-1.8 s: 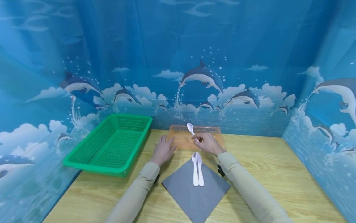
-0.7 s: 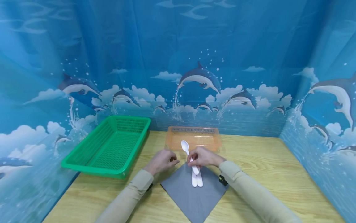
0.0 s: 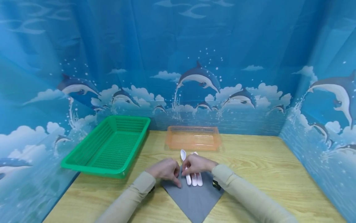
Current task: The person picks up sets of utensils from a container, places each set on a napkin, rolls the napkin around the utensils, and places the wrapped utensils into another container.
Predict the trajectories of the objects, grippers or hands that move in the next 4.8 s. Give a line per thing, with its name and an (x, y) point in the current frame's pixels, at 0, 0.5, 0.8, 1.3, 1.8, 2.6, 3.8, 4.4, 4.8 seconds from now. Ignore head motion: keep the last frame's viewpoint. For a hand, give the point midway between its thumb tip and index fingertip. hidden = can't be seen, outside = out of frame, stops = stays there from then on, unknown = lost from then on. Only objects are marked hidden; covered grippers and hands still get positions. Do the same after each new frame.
gray cloth napkin: (195, 189) (195, 189) (195, 189) (195, 189) (195, 189) (195, 189) (195, 189) (196, 189) (195, 179)
left hand: (178, 183) (177, 187) (177, 187) (177, 187) (177, 187) (177, 187) (178, 199) (180, 193) (179, 180)
right hand: (182, 175) (181, 174) (182, 175) (183, 174) (182, 175) (185, 169) (207, 187) (205, 188) (205, 181)

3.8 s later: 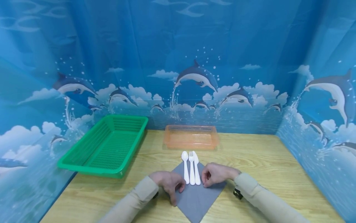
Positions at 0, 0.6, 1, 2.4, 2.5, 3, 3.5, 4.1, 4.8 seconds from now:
gray cloth napkin: (194, 188) (194, 188) (193, 178) (192, 175) (192, 175) (193, 175) (198, 176) stops
left hand: (176, 199) (178, 192) (177, 179) (181, 168) (181, 168) (188, 165) (197, 177) stops
right hand: (205, 186) (203, 187) (203, 180) (200, 168) (200, 168) (199, 168) (200, 168) (199, 173) (198, 173)

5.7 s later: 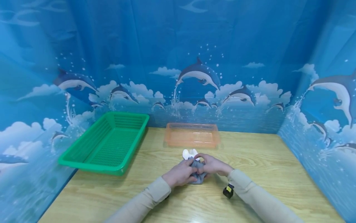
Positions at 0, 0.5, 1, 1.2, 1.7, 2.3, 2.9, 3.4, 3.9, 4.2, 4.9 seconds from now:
gray cloth napkin: (197, 172) (197, 171) (193, 171) (192, 172) stops
left hand: (198, 177) (195, 178) (197, 176) (195, 174) (189, 176) (189, 170) (187, 178) (184, 178) stops
right hand: (196, 166) (199, 164) (192, 166) (191, 167) (191, 169) (188, 170) (186, 169) stops

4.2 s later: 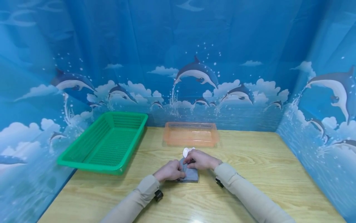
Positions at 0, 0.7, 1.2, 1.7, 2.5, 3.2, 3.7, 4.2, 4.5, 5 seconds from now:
left hand: (182, 177) (180, 176) (179, 177) (178, 178) (178, 175) (179, 176) (179, 175) (182, 171) (185, 171) (187, 165)
right hand: (185, 166) (185, 166) (184, 168) (182, 169) (182, 172) (183, 174) (184, 176) (184, 175) (185, 174) (184, 171)

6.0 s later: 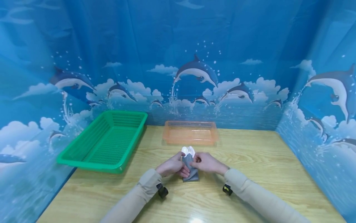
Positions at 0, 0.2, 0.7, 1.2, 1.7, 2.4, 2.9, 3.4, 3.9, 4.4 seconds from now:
white plastic spoon: (185, 152) (185, 152) (184, 153) (186, 151) (189, 150) (190, 145) (189, 147) (184, 138) (181, 138) (179, 136)
gray cloth napkin: (190, 169) (191, 167) (191, 168) (191, 168) (192, 168) (193, 163) (193, 165) (191, 154) (189, 153) (188, 152)
white plastic fork: (189, 151) (189, 151) (189, 151) (190, 151) (193, 150) (194, 145) (194, 146) (188, 135) (185, 135) (184, 133)
white plastic knife: (192, 152) (193, 152) (193, 152) (193, 152) (194, 152) (196, 147) (197, 147) (193, 136) (189, 136) (187, 134)
left hand: (184, 162) (185, 163) (185, 164) (187, 168) (191, 171) (193, 166) (194, 169) (195, 158) (193, 155) (193, 153)
right hand: (192, 165) (195, 172) (195, 177) (196, 177) (196, 178) (197, 175) (197, 176) (197, 164) (196, 163) (195, 160)

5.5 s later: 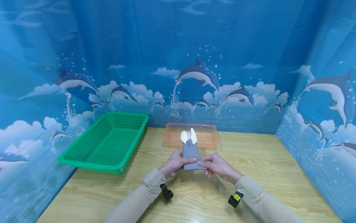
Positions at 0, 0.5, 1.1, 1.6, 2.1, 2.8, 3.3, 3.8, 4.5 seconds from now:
white plastic spoon: (185, 138) (185, 137) (182, 136) (185, 136) (184, 135) (183, 134) (191, 134) (191, 132) (191, 131)
white plastic fork: (189, 136) (190, 134) (186, 132) (189, 133) (188, 132) (187, 132) (195, 132) stops
white plastic knife: (194, 136) (194, 134) (191, 132) (193, 133) (192, 132) (192, 133) (200, 133) stops
left hand: (195, 156) (196, 154) (194, 148) (195, 146) (194, 145) (195, 146) (199, 152) stops
right hand: (198, 166) (198, 164) (199, 155) (201, 155) (199, 153) (198, 155) (196, 159) (197, 158) (199, 147)

